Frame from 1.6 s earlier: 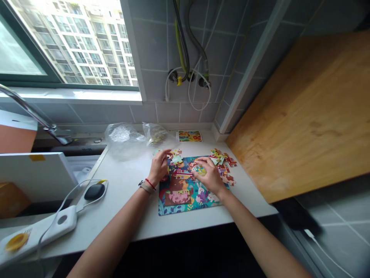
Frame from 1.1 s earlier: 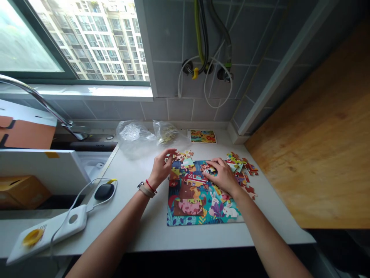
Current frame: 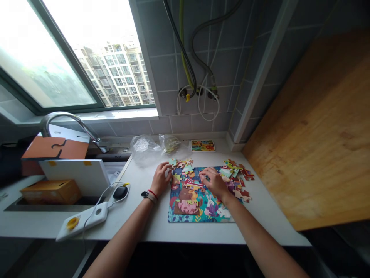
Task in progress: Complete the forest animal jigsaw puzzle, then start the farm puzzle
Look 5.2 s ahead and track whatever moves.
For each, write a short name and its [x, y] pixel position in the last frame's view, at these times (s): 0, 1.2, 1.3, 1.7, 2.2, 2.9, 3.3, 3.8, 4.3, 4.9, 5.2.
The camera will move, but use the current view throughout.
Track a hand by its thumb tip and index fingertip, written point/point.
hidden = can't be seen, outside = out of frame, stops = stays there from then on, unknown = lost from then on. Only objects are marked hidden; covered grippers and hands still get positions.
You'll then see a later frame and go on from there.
puzzle piece with cartoon face: [204, 178] [204, 178] [203, 175] [204, 176] [204, 176] [204, 174] [202, 178] [205, 178] [204, 180] [205, 177] [210, 172]
left hand: [171, 170]/[173, 167] [174, 170]/[176, 163] [177, 169]/[181, 162] [181, 164]/[186, 162] [198, 174]/[201, 175] [199, 177]/[202, 173] [196, 178]/[203, 177] [202, 188]/[205, 183] [202, 201]/[204, 188] [203, 188]/[201, 182] [203, 190]/[205, 183]
right hand: [201, 174]/[199, 176] [205, 176]/[200, 175] [209, 174]/[203, 173] [208, 175]/[202, 172] [204, 177]/[205, 182] [206, 171]/[207, 172] [203, 178]/[201, 178] [207, 174]/[204, 175] [206, 176]/[202, 176] [206, 172]/[205, 171] [213, 164]/[211, 166]

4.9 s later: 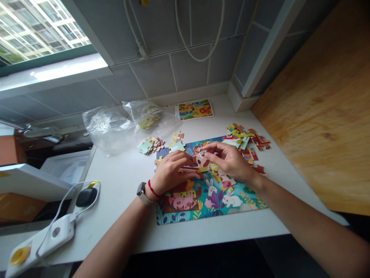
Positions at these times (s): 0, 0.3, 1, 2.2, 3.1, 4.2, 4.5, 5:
puzzle piece with cartoon face: [201, 158] [208, 149] [197, 148] stops
blue and yellow puzzle piece: hidden hidden [232, 130] [232, 130] [233, 129] [209, 153] [205, 156] [195, 169]
left hand: [201, 176]/[196, 168] [201, 177]/[202, 167] [194, 164]/[198, 162] [203, 184]/[199, 171] [203, 181]/[199, 169] [173, 153]/[178, 153] [183, 175]/[191, 178] [190, 165]/[199, 157]
right hand: [204, 154]/[201, 150] [214, 140]/[210, 141] [201, 165]/[194, 164] [247, 121]/[246, 115] [236, 125]/[239, 119] [211, 149]/[210, 139] [207, 151]/[210, 148] [197, 172]/[207, 167]

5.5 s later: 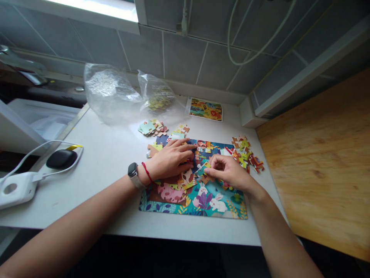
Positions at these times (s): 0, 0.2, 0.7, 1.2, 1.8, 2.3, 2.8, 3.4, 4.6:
puzzle piece with cartoon face: [201, 144] [201, 144] [201, 144] [201, 144] [201, 144] [201, 144] [201, 144] [202, 155] [201, 156]
blue and yellow puzzle piece: [202, 168] [204, 164] [204, 158] [204, 157] [203, 158] [204, 155] [204, 155] [206, 165] [204, 166]
mint and red barn roof piece: [226, 152] [226, 152] [226, 152] [226, 152] [226, 152] [226, 152] [226, 152] [228, 155] [234, 152]
left hand: [192, 166]/[191, 161] [192, 166]/[194, 160] [193, 166]/[200, 158] [195, 166]/[202, 162] [195, 167]/[203, 163] [196, 171]/[207, 161] [197, 177]/[206, 164] [199, 182]/[207, 178] [196, 165]/[197, 166]
right hand: [202, 171]/[213, 171] [204, 165]/[216, 168] [206, 156]/[213, 159] [206, 156]/[207, 155] [204, 158]/[202, 153] [237, 141]/[234, 141] [214, 166]/[213, 163] [237, 149]/[234, 148] [232, 153]/[233, 141]

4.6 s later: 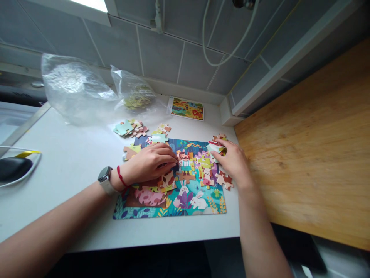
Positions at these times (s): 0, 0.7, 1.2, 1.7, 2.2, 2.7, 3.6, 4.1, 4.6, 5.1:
mint and red barn roof piece: [215, 149] [186, 158] [170, 144] [146, 126] [152, 141] [153, 145] [166, 152] [167, 151] [164, 154] [166, 151]
mint striped puzzle piece: [217, 147] [192, 156] [187, 153] [192, 166] [192, 159] [193, 152] stops
left hand: [176, 164]/[178, 165] [178, 167]/[179, 162] [172, 148]/[161, 160] [150, 127]/[144, 137] [157, 140]/[152, 145] [153, 138]/[152, 144] [166, 148]/[165, 148] [166, 147]/[163, 146] [165, 156]/[167, 145] [166, 154]/[170, 148]
right hand: [213, 150]/[214, 138] [197, 152]/[199, 150] [196, 152]/[200, 150] [197, 158]/[193, 164] [177, 168]/[171, 156] [169, 177]/[161, 167] [171, 181]/[164, 174] stops

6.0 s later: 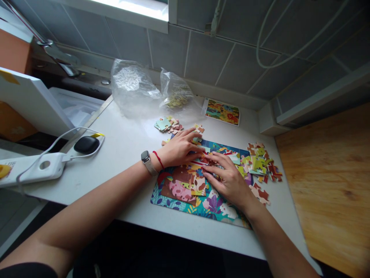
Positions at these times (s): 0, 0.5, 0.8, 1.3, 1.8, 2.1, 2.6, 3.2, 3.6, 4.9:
left hand: [202, 155]/[205, 152] [203, 156]/[204, 153] [202, 155]/[205, 152] [202, 154]/[203, 147] [201, 153]/[201, 147] [200, 151]/[201, 147] [201, 152]/[201, 147] [201, 158]/[199, 147] [200, 149]/[199, 148] [204, 164]/[203, 160]
right hand: [205, 172]/[200, 168] [204, 173]/[198, 159] [205, 173]/[200, 162] [205, 172]/[200, 161] [205, 172]/[201, 160] [207, 170]/[201, 160] [207, 169]/[202, 159] [208, 168]/[203, 158] [218, 171]/[220, 154] [213, 170]/[220, 158]

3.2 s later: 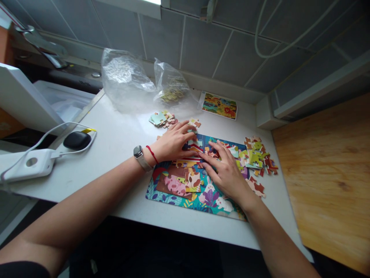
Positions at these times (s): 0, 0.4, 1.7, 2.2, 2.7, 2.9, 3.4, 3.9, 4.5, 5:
left hand: [197, 153]/[195, 142] [196, 143]/[194, 143] [200, 158]/[199, 154] [201, 160]/[201, 157] [200, 159]/[202, 154] [200, 157]/[201, 151] [200, 151]/[201, 145] [201, 151]/[202, 147] [200, 159]/[203, 150] [198, 160]/[202, 156]
right hand: [204, 162]/[199, 153] [214, 165]/[216, 148] [210, 165]/[217, 152] [210, 163]/[215, 151] [209, 162]/[211, 149] [209, 163]/[211, 150] [208, 166]/[210, 155] [208, 165]/[204, 155] [207, 171]/[203, 154] [204, 177]/[204, 154]

